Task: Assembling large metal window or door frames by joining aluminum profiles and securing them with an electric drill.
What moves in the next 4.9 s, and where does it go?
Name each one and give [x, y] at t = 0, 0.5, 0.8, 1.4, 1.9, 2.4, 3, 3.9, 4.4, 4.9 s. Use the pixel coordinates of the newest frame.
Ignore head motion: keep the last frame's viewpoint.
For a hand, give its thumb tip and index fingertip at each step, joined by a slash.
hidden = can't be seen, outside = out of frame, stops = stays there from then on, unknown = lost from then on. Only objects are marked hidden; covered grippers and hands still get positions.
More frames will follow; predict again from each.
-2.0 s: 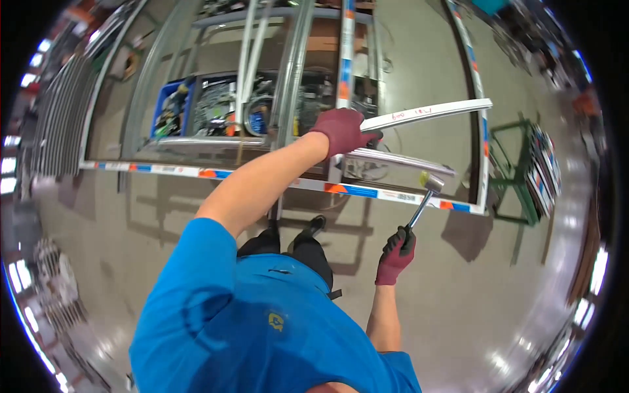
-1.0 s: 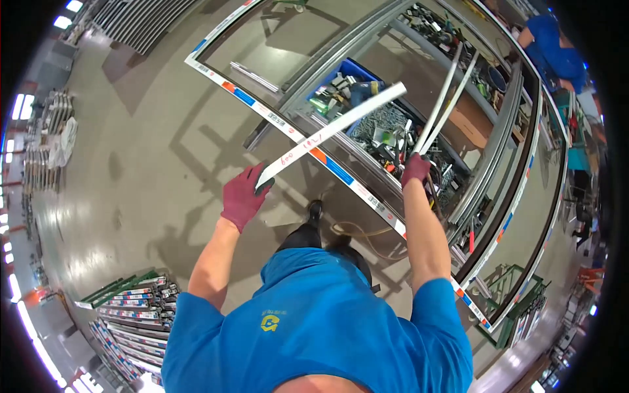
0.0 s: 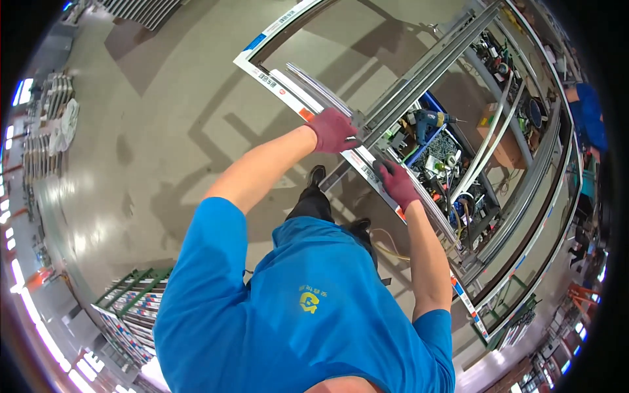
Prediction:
short white strip with red writing: [324, 115] [314, 117] [314, 123] [289, 129] [327, 136] [324, 127] stops
wooden-handled hammer: hidden hidden hidden [466, 215] [460, 216] [471, 211] [433, 206] [434, 224] [444, 210] [425, 201]
small metal connector block: hidden hidden hidden hidden hidden [461, 205] [419, 175] [387, 185] stops
left hand: [353, 144]/[343, 135] [316, 114]/[317, 109] [316, 115]/[315, 109] [327, 140]/[338, 126] [391, 172]/[403, 159] [462, 197]/[454, 194] [419, 186]/[419, 159] [382, 188]/[386, 176] stops
right hand: [377, 166]/[379, 161] [362, 187]/[377, 164] [363, 190]/[378, 168] [460, 217]/[472, 215] [456, 216]/[460, 218] [470, 213]/[464, 196] [424, 184]/[422, 183] [435, 202]/[425, 203] [439, 195]/[432, 190] [428, 197]/[424, 194]

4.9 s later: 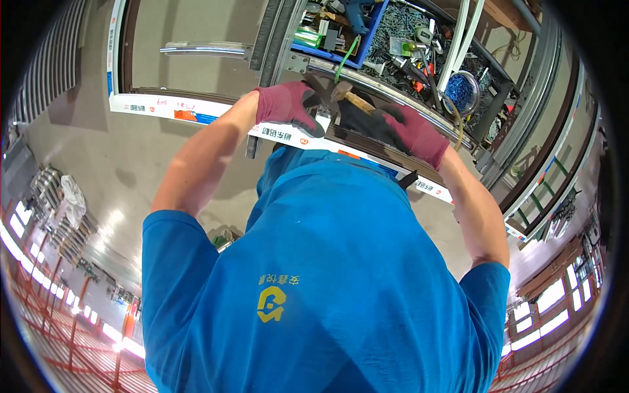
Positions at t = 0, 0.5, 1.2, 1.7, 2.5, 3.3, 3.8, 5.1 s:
wooden-handled hammer: [383, 120] [397, 100] [386, 114] [375, 119] [468, 107] hidden hidden [459, 96]
small metal connector block: [321, 122] [322, 122] [321, 125] [317, 124] [273, 127] [273, 127] hidden hidden
blue and yellow electric drill: [358, 10] [358, 10] [358, 10] [358, 10] [358, 10] [358, 21] [351, 126] [359, 75]
left hand: [313, 129]/[316, 103] [313, 132]/[318, 112] [313, 134]/[315, 116] [310, 135]/[316, 113] [281, 127]/[278, 93] [271, 113]/[252, 84] [331, 116]/[330, 71] [248, 91]/[238, 84]
right hand: [382, 117]/[382, 107] [381, 99]/[375, 96] [374, 114]/[374, 104] [374, 106]/[369, 105] [464, 101]/[470, 110] [367, 56]/[372, 14] [377, 174]/[375, 96] [383, 59]/[360, 47]

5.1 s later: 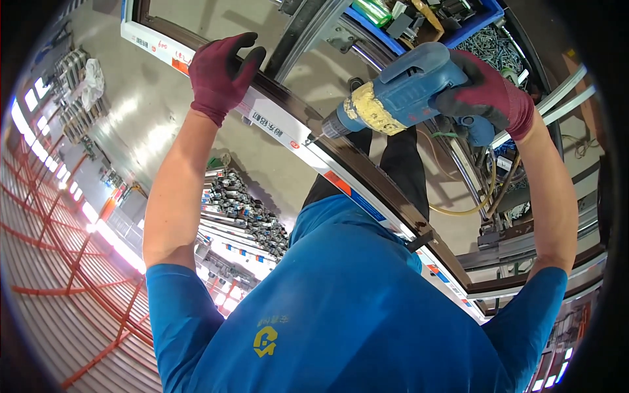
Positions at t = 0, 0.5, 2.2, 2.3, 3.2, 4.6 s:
blue and yellow electric drill: [405, 93] [397, 85] [410, 82] [411, 80] [396, 86] [488, 33]
left hand: [262, 52]/[255, 39] [260, 52]/[254, 39] [254, 54]/[251, 41] [252, 53]/[250, 40] [254, 51]/[251, 39] [296, 53]/[281, 33]
right hand: [446, 94]/[426, 58] [437, 84]/[417, 45] [438, 79]/[418, 54] [439, 78]/[419, 53] [424, 78]/[408, 51] [482, 4]/outside

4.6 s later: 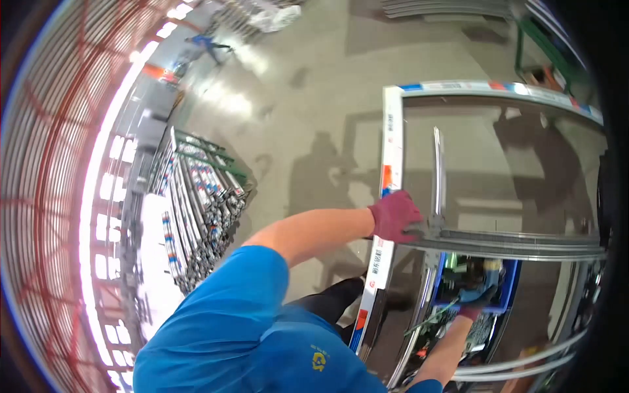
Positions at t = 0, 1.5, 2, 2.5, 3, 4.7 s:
long brown aluminum profile with printed white film: hidden [171, 228] [171, 228] [162, 223] [160, 228] [151, 243]
left hand: [402, 231]/[407, 214] [208, 275]/[207, 276] [200, 248]/[202, 255] [198, 242]/[201, 247] [193, 250]/[197, 254] [161, 254]/[159, 257]
right hand: [492, 274]/[475, 258] [339, 249]/[352, 226] [212, 202]/[216, 194] [202, 224]/[208, 219] [190, 219]/[195, 215] [167, 236]/[169, 238]

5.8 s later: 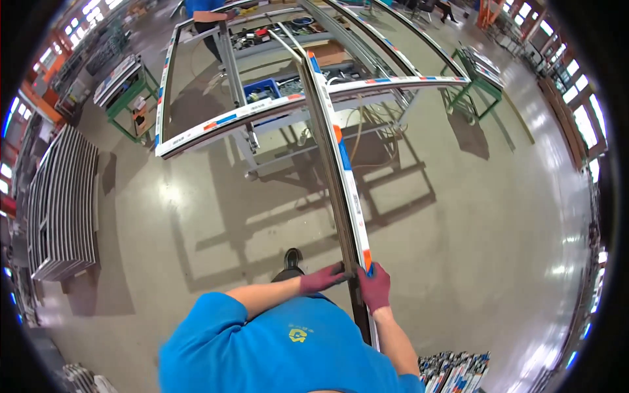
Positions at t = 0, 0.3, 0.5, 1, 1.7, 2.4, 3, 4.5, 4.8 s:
long brown aluminum profile with printed white film: [352, 231] [305, 158] [278, 108] [262, 72] [254, 90] [260, 96] [266, 91] stops
left hand: [345, 272]/[348, 260] [311, 175]/[318, 189] [284, 125]/[294, 131] [330, 193]/[330, 180] [311, 195]/[316, 197] [307, 190]/[316, 201] [304, 212]/[309, 218] [304, 175]/[299, 171] [294, 174]/[299, 175]
right hand: [355, 268]/[364, 271] [337, 249]/[345, 221] [339, 222]/[343, 200] [279, 106]/[285, 108] [319, 181]/[318, 183] [319, 178]/[321, 177] [300, 189]/[307, 178] [319, 201]/[312, 189] [308, 189]/[305, 173]

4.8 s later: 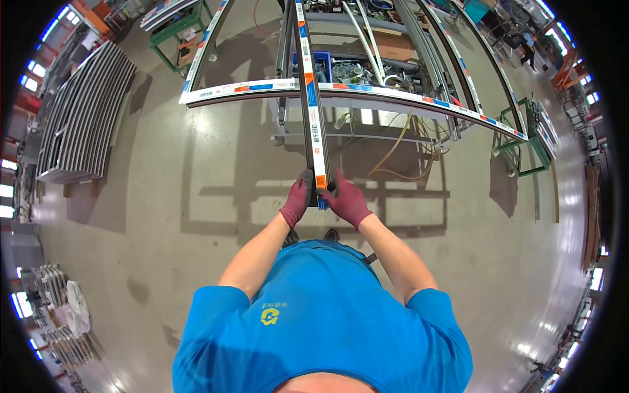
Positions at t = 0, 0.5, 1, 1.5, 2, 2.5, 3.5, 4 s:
long brown aluminum profile with printed white film: [310, 83] [310, 67] [315, 40] [329, 29] [320, 28] [322, 28] [323, 42] [321, 42]
left hand: [311, 174]/[317, 175] [326, 166]/[321, 160] [313, 92]/[309, 96] [324, 76]/[318, 78] [320, 88]/[323, 77] [316, 73]/[314, 59] [292, 85]/[289, 84] [291, 86]/[286, 84]
right hand: [319, 197]/[322, 180] [328, 203]/[330, 190] [357, 141]/[354, 134] [330, 64]/[328, 70] [315, 57]/[320, 65] [318, 46]/[323, 54] [320, 74]/[321, 80] [316, 81]/[316, 89]

